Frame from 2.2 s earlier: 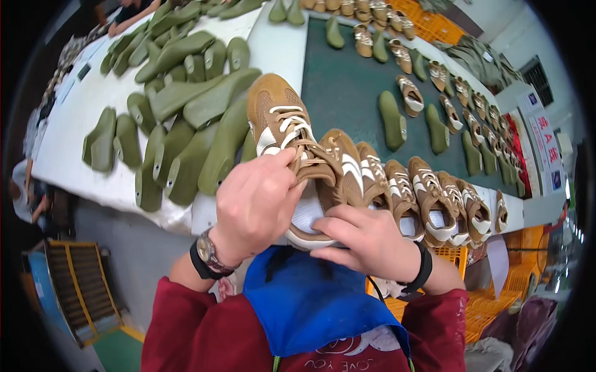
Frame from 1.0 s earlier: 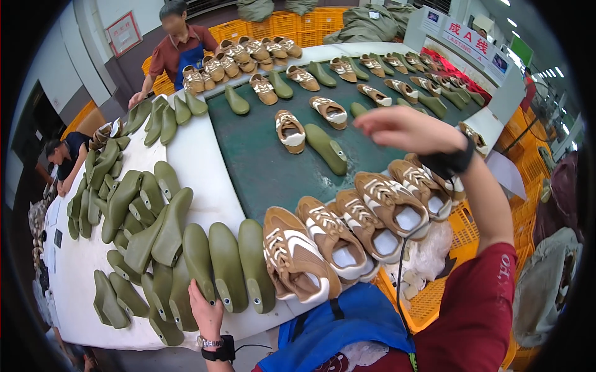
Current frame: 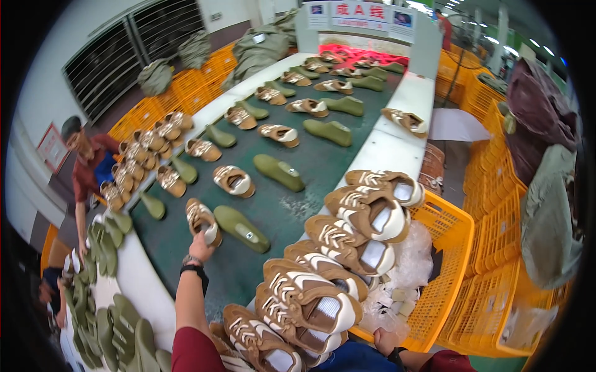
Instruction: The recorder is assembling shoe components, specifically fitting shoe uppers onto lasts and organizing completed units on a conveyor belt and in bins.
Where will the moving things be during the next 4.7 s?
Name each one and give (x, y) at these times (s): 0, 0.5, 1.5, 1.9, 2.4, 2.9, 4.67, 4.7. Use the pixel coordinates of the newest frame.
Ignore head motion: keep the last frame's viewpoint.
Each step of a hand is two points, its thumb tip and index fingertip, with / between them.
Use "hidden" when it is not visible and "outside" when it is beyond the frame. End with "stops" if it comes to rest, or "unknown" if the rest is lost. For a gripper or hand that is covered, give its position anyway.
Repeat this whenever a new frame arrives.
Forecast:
brown sneaker upper with white stripes: (203, 222) (180, 235) (229, 366) (225, 355) (229, 365) (245, 317) (212, 213) (212, 213)
left hand: (213, 247)/(204, 233) (202, 284)/(193, 274) outside outside outside outside outside/(206, 365) outside/(203, 361)
right hand: (377, 332)/(377, 334) (388, 312)/(386, 311) outside outside outside outside (404, 301)/(401, 291) (405, 304)/(403, 293)

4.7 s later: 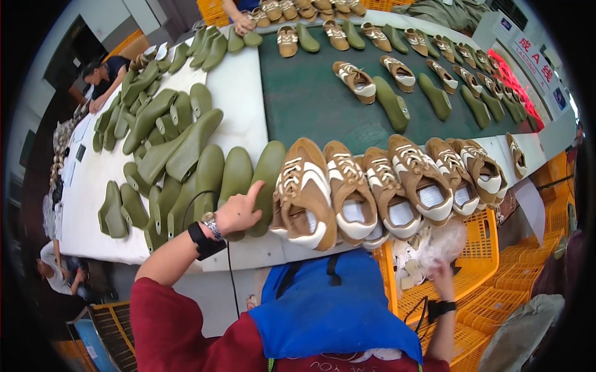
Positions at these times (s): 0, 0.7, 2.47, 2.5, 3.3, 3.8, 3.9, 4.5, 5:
brown sneaker upper with white stripes: (304, 193) (304, 193) (304, 193) (304, 193) (304, 193) (304, 193) (304, 193) (279, 147) (288, 83)
green plastic shoe last: (265, 186) (321, 108) (351, 112) stops
green plastic shoe last: (235, 179) hidden (250, 163) (249, 160) (269, 123) (266, 121) (294, 125) stops
left hand: (259, 210)/(260, 181) (326, 113)/(324, 104) (246, 191)/(235, 160) (247, 186)/(236, 155) (271, 135)/(265, 114) (261, 134)/(252, 113) (275, 136)/(268, 116) (271, 189)/(270, 179) (293, 98)/(292, 93)
right hand: (432, 269)/(435, 261) (373, 269)/(379, 265) (378, 263)/(383, 259) (378, 263)/(382, 259) (378, 264)/(382, 260) (375, 260)/(379, 255) (378, 263)/(383, 258) (378, 262)/(383, 258) (375, 268)/(379, 262)

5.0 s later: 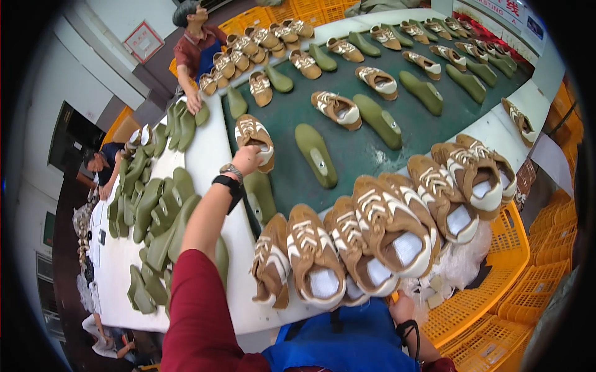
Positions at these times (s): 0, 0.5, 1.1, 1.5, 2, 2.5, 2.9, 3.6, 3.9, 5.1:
brown sneaker upper with white stripes: (254, 141) (273, 132) (292, 124) stops
green plastic shoe last: (221, 260) (221, 260) (221, 260) (221, 260) (221, 263) (240, 268) stops
green plastic shoe last: (183, 232) (183, 232) (183, 232) (183, 232) (183, 232) (183, 232) (188, 221) (196, 212) (209, 205) (216, 271)
left hand: (260, 158)/(259, 152) (262, 154)/(264, 132) unknown
right hand: (392, 300)/(396, 293) (390, 300)/(396, 294) (391, 292)/(397, 285) (396, 292)/(402, 285) (401, 289)/(405, 284) (400, 288)/(405, 283) (390, 292)/(394, 286) stops

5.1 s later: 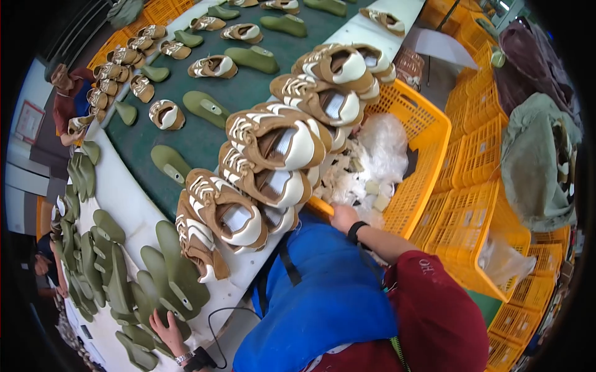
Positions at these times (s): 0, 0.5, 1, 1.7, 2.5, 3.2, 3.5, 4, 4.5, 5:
brown sneaker upper with white stripes: (383, 20) (383, 20) (383, 20) (383, 26) (434, 59) (145, 266) (171, 272) (206, 292) (224, 311) (226, 310)
left hand: (168, 315)/(155, 311) (167, 305)/(151, 298) (327, 81)/(327, 31) (346, 99)/(338, 81) (364, 86)/(353, 33) (151, 294)/(137, 255) (173, 302)/(159, 256) (190, 299)/(173, 289) (168, 308)/(155, 298) (169, 311)/(156, 300)
right hand: (332, 216)/(332, 209) (326, 218)/(329, 213) (417, 95)/(417, 90) (388, 39)/(387, 40) (466, 101)/(455, 95) (212, 286)/(188, 276) (195, 259)/(161, 259) (203, 283)/(196, 276) (195, 296)/(205, 290) (194, 300)/(203, 292)

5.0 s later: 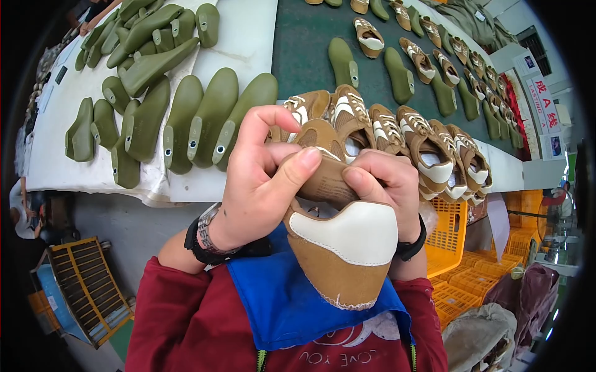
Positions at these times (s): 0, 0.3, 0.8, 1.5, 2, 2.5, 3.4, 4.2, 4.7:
brown sneaker upper with white stripes: (305, 107) (305, 107) (305, 107) (305, 107) (305, 107) (305, 107) (305, 107) (305, 119) (331, 19)
brown sneaker upper with white stripes: (335, 214) (325, 213) (318, 210) (375, 102) (493, 202) (499, 169) stops
left hand: (310, 154)/(294, 126) (296, 153)/(280, 129) (282, 152)/(269, 132) (372, 167)/(397, 139) (309, 88)/(322, 65) (262, 96)/(256, 79) (214, 153)/(206, 123) (256, 171)/(256, 148) (306, 48)/(311, 37)
right hand: (341, 177)/(347, 180) (329, 174)/(334, 181) (317, 172)/(326, 178) (373, 225)/(392, 207) (491, 212)/(495, 213) (496, 200)/(501, 194) (408, 225)/(405, 225) (355, 207)/(360, 210) (350, 209)/(353, 209)

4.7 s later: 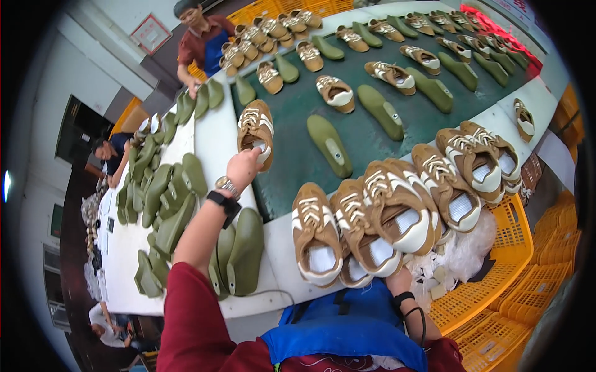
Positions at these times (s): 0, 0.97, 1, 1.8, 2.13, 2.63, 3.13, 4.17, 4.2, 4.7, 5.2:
brown sneaker upper with white stripes: (255, 135) (292, 121) stops
green plastic shoe last: (245, 251) (245, 251) (245, 251) (266, 170) (274, 172) (261, 177) stops
green plastic shoe last: (188, 261) (188, 261) (188, 261) (188, 261) (188, 261) (188, 261) (188, 261) (195, 262) (196, 260) (229, 257) (234, 253)
left hand: (260, 166)/(258, 154) (234, 264)/(226, 233) (239, 279)/(228, 248) (281, 192)/(278, 181) (286, 191)/(281, 177) (293, 212)/(290, 195) (226, 279)/(206, 265) (190, 273)/(177, 266) (191, 274)/(180, 267) (225, 279)/(209, 269) (194, 283)/(185, 279)
right hand: (387, 270)/(393, 268) (392, 267)/(398, 267) (393, 266)/(398, 265) (389, 270)/(395, 267) (391, 270)/(394, 266) (392, 264)/(400, 261) (395, 264)/(401, 260) (395, 265)/(403, 259) (394, 265)/(402, 260) (398, 263)/(404, 258) (400, 264)/(405, 260)

